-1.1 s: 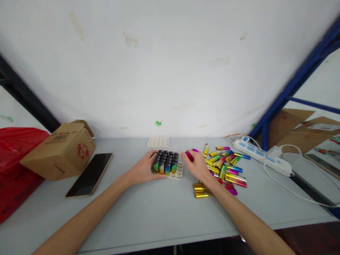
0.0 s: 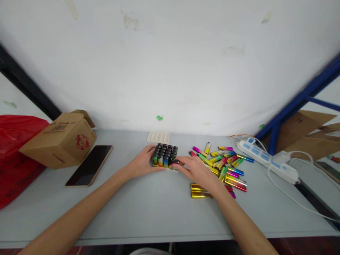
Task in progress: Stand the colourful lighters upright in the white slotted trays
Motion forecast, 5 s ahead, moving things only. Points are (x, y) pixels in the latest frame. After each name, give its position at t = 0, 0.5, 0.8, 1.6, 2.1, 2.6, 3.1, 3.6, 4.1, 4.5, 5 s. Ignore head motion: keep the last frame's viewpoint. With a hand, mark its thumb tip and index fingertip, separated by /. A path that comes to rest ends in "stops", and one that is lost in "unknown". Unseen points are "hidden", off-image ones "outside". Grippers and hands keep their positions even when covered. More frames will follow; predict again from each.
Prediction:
magenta and gold lighter: (177, 163) (172, 163) (169, 166) stops
purple and gold lighter: (198, 151) (198, 151) (198, 151) (203, 140) (188, 153) (189, 156) (189, 156) (188, 153) (184, 156) (182, 154) (179, 155)
right hand: (173, 166)/(173, 167) (170, 164)/(179, 170) (195, 148)/(197, 153) (201, 141)/(200, 140) (185, 145)/(187, 151) (187, 148)/(189, 161) (187, 146)/(189, 162) (187, 144)/(183, 157) (180, 151)/(183, 156) (179, 152)/(181, 152) (195, 150)/(193, 150)

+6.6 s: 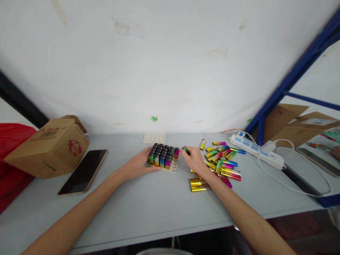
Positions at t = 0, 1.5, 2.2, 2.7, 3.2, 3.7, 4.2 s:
green and gold lighter: (187, 152) (181, 154) (176, 155) stops
silver and gold lighter: (202, 145) (202, 145) (202, 145) (202, 145) (198, 144) (195, 140) (190, 148)
right hand: (179, 149)/(187, 157) (178, 152)/(183, 158) (178, 155)/(185, 159) (201, 143)/(201, 142) (201, 148)/(197, 141) (190, 140)/(192, 145) (183, 145)/(190, 155)

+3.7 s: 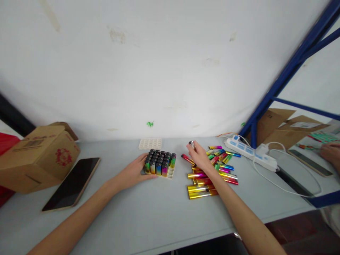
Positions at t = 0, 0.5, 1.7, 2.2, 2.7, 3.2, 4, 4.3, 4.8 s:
silver and gold lighter: (192, 145) (187, 153) (182, 154) (176, 163) (172, 166) stops
red and gold lighter: hidden hidden hidden hidden hidden (213, 186) (215, 182) (205, 173) (181, 150)
right hand: (187, 145)/(188, 150) (180, 151)/(187, 160) (178, 154)/(179, 158) (170, 165)/(175, 166) (170, 165)/(175, 165) (180, 150)/(190, 160) (212, 183)/(208, 179) (208, 169)/(207, 166) (178, 140)/(181, 149)

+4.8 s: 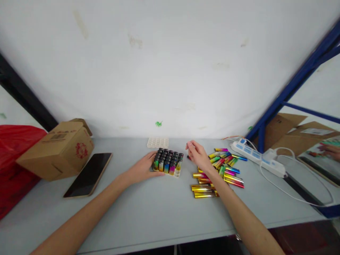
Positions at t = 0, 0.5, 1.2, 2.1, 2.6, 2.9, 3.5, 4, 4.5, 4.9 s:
red and gold lighter: (189, 149) (194, 152) (192, 154) (182, 164) (178, 167) stops
blue and gold lighter: (240, 157) (240, 157) (240, 157) (240, 157) (240, 157) (236, 150) (240, 148) (200, 141) (191, 156) (192, 157)
right hand: (186, 139)/(188, 148) (186, 148)/(193, 158) (184, 151)/(190, 159) (178, 165)/(180, 170) (178, 166)/(189, 172) (232, 147)/(228, 145) (239, 149)/(238, 147) (199, 135)/(197, 139) (186, 145)/(190, 162) (188, 147)/(190, 162)

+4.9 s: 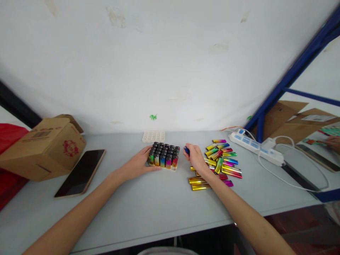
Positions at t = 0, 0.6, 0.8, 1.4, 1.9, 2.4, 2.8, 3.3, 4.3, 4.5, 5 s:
white slotted tray filled with lighters: (164, 157) (164, 157) (164, 157) (163, 158) (162, 158) (163, 158) (165, 147) (168, 143) stops
white slotted tray: (154, 136) (154, 136) (154, 136) (154, 136) (154, 136) (152, 137) (181, 138) (168, 166) (171, 161) stops
blue and gold lighter: (187, 151) (186, 152) (185, 148) (177, 164) (173, 164) (179, 143) stops
red and gold lighter: (190, 152) (190, 152) (190, 152) (190, 152) (190, 152) (190, 152) (190, 152) (190, 152) (190, 141) (189, 145) (190, 147)
left hand: (161, 168)/(161, 149) (161, 168)/(161, 149) (160, 168)/(161, 150) (161, 168)/(162, 150) (161, 168)/(161, 150) (160, 167)/(160, 149) (162, 154)/(161, 143) (166, 151)/(162, 139) (164, 170)/(160, 157) (167, 167)/(162, 156) (167, 170)/(162, 158)
right hand: (184, 141)/(188, 157) (184, 144)/(186, 158) (185, 139)/(183, 154) (175, 161)/(178, 161) (174, 162)/(186, 166) (160, 143)/(159, 141) (188, 147)/(187, 145) (177, 165)/(175, 163) (181, 137)/(187, 149) (180, 140)/(189, 150) (182, 145)/(189, 154)

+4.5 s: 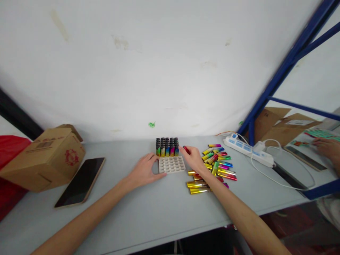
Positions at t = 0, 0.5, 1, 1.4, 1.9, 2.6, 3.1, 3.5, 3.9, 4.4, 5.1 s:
red and gold lighter: (186, 150) (187, 153) (186, 155) (183, 153) (171, 158) (164, 159) stops
silver and gold lighter: (207, 151) (207, 151) (207, 151) (207, 151) (207, 151) (207, 151) (204, 151) (199, 145) (184, 153) (184, 154) (184, 157)
left hand: (166, 173)/(161, 162) (167, 176)/(161, 164) (165, 179)/(162, 165) stops
right hand: (178, 146)/(187, 156) (180, 151)/(187, 159) (179, 152)/(186, 160) (178, 151)/(179, 156) (169, 159)/(171, 161) (177, 157)/(175, 155) (206, 153)/(199, 150) (198, 147)/(195, 145) (181, 152)/(182, 152) (179, 152)/(181, 160) (178, 157)/(185, 164)

